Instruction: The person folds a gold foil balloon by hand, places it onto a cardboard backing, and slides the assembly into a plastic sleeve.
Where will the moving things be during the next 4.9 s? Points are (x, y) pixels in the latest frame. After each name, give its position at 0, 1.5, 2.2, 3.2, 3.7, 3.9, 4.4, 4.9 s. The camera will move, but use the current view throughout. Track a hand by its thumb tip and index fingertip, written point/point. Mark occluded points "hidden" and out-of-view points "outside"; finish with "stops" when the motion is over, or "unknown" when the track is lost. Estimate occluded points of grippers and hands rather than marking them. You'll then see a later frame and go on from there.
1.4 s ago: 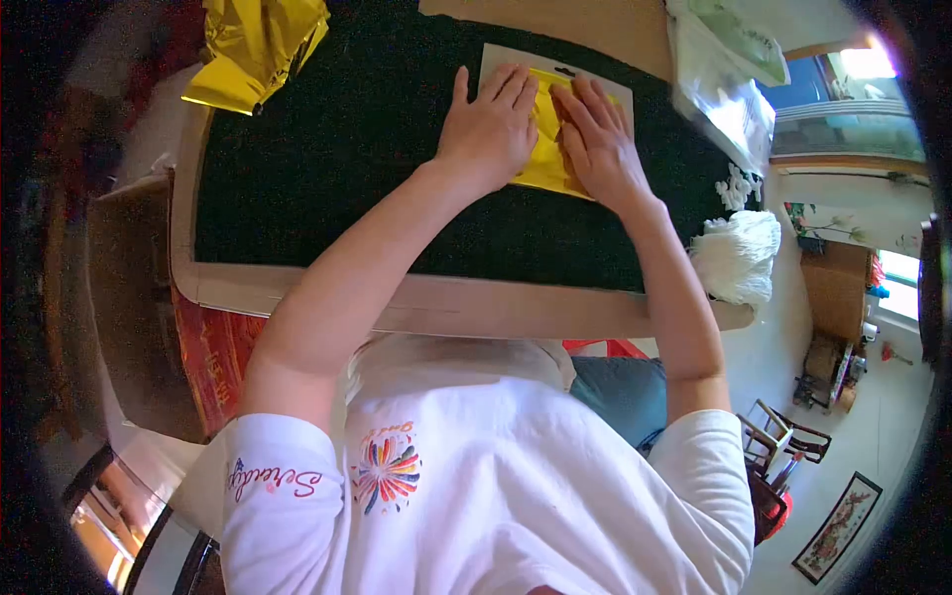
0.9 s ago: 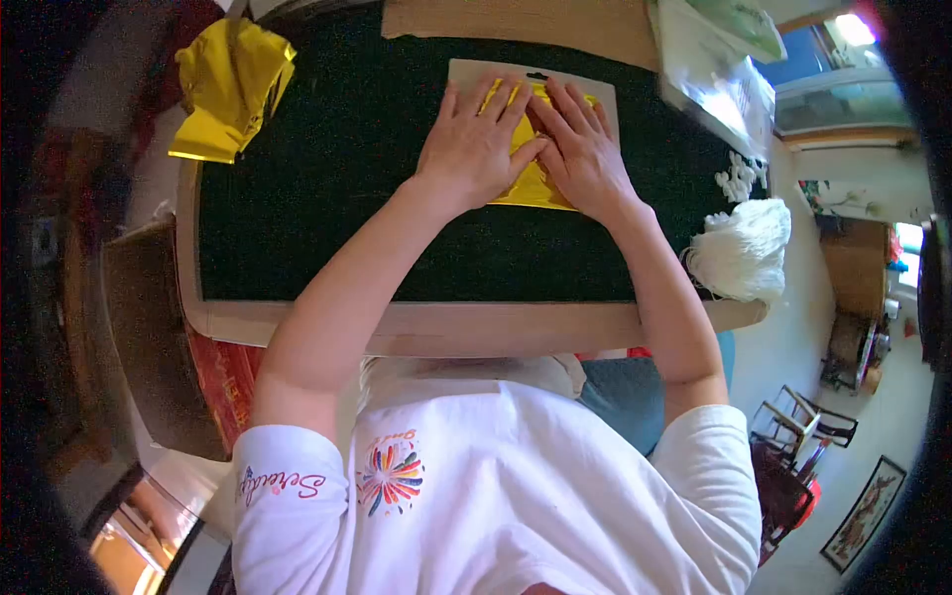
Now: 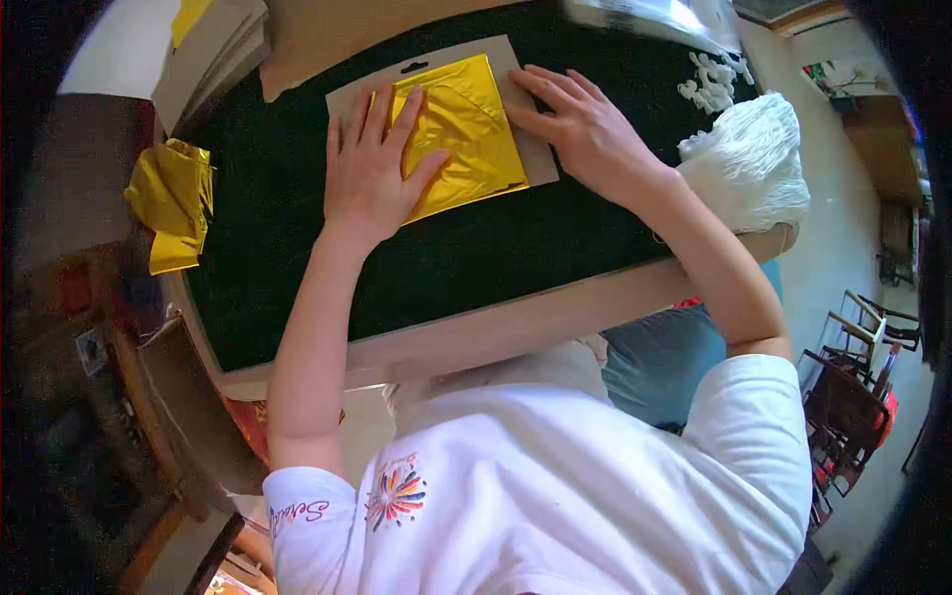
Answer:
right hand: (557, 129)/(509, 103) (472, 68)/(498, 69) (475, 61)/(473, 62) (486, 64)/(494, 57) (491, 78)/(489, 58) (491, 80)/(491, 63) (458, 108)/(455, 65) (460, 111)/(460, 61)

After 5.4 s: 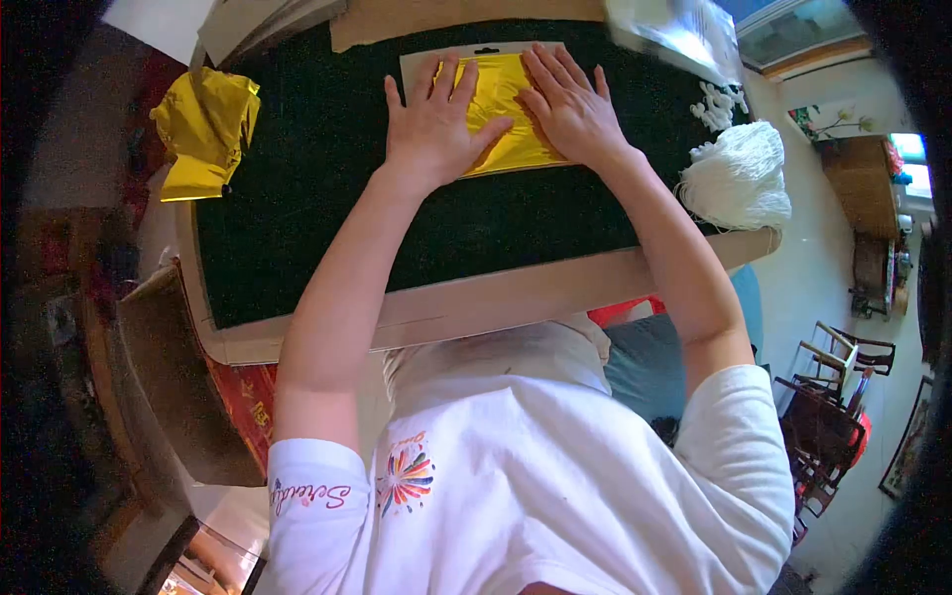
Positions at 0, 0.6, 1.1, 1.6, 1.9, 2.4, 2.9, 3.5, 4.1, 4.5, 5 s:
folded gold foil balloon: (499, 113) (501, 110) (503, 106) (502, 111) (496, 112) (496, 111) (499, 111) (497, 106) (509, 141) stops
cardboard backing with hang hole: (492, 106) (495, 107) (496, 107) (493, 107) (493, 107) (493, 107) (493, 107) (495, 109) (507, 142) stops

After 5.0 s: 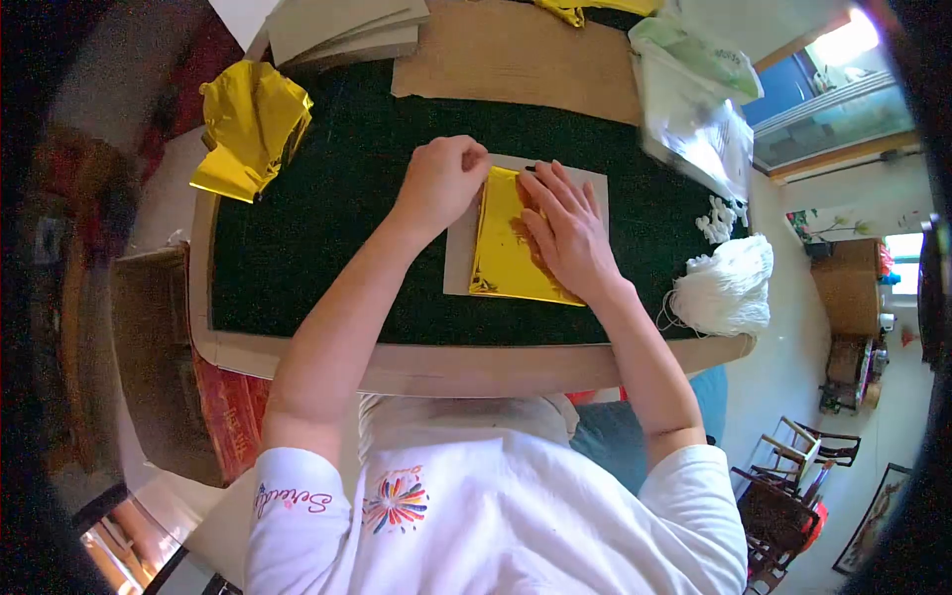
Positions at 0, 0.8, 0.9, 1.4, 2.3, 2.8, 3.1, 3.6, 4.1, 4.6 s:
clear plastic sleeve: hidden hidden hidden (696, 129) (541, 101) (538, 82) (532, 92) (552, 99) (555, 113) (525, 119)
left hand: (481, 160)/(478, 151) (507, 216)/(502, 195) (501, 224)/(497, 193) (504, 216)/(502, 170) (517, 99)/(493, 42) (475, 90)/(466, 82) (475, 108)/(455, 69) (483, 125)/(477, 83) (478, 125)/(486, 110) (443, 146)/(452, 127)
right hand: (531, 214)/(529, 174) (523, 221)/(514, 185) (522, 221)/(515, 186) (686, 121)/(694, 118) (599, 109)/(590, 100) (579, 128)/(604, 102) (590, 140)/(608, 114) (608, 165)/(612, 157) (620, 185)/(625, 171) (600, 193)/(598, 173)

